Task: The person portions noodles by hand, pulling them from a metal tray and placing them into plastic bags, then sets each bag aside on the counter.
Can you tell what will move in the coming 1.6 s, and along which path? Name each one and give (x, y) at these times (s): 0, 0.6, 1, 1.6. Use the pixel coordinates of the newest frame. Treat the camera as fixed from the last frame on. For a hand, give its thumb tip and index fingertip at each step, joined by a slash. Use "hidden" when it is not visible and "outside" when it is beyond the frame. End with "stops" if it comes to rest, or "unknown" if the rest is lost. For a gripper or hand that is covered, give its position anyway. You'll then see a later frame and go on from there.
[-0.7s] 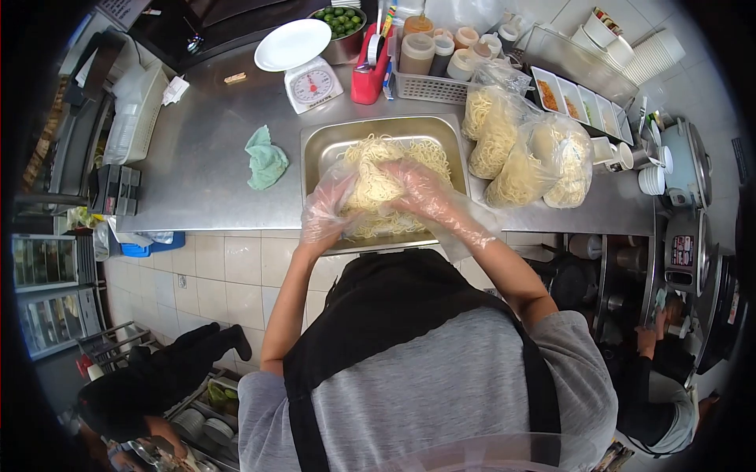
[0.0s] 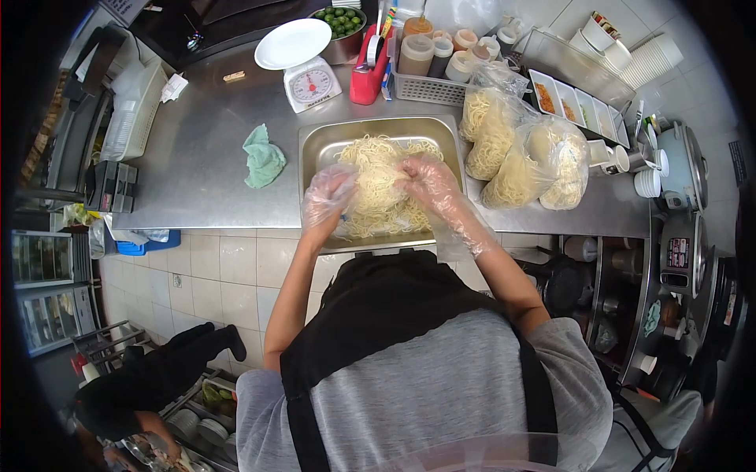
left hand: (354, 192)/(351, 173) (363, 210)/(353, 154) (366, 219)/(350, 171) (371, 201)/(354, 169)
right hand: (399, 187)/(399, 165) (391, 202)/(401, 154) (402, 205)/(382, 155) (384, 199)/(357, 166)

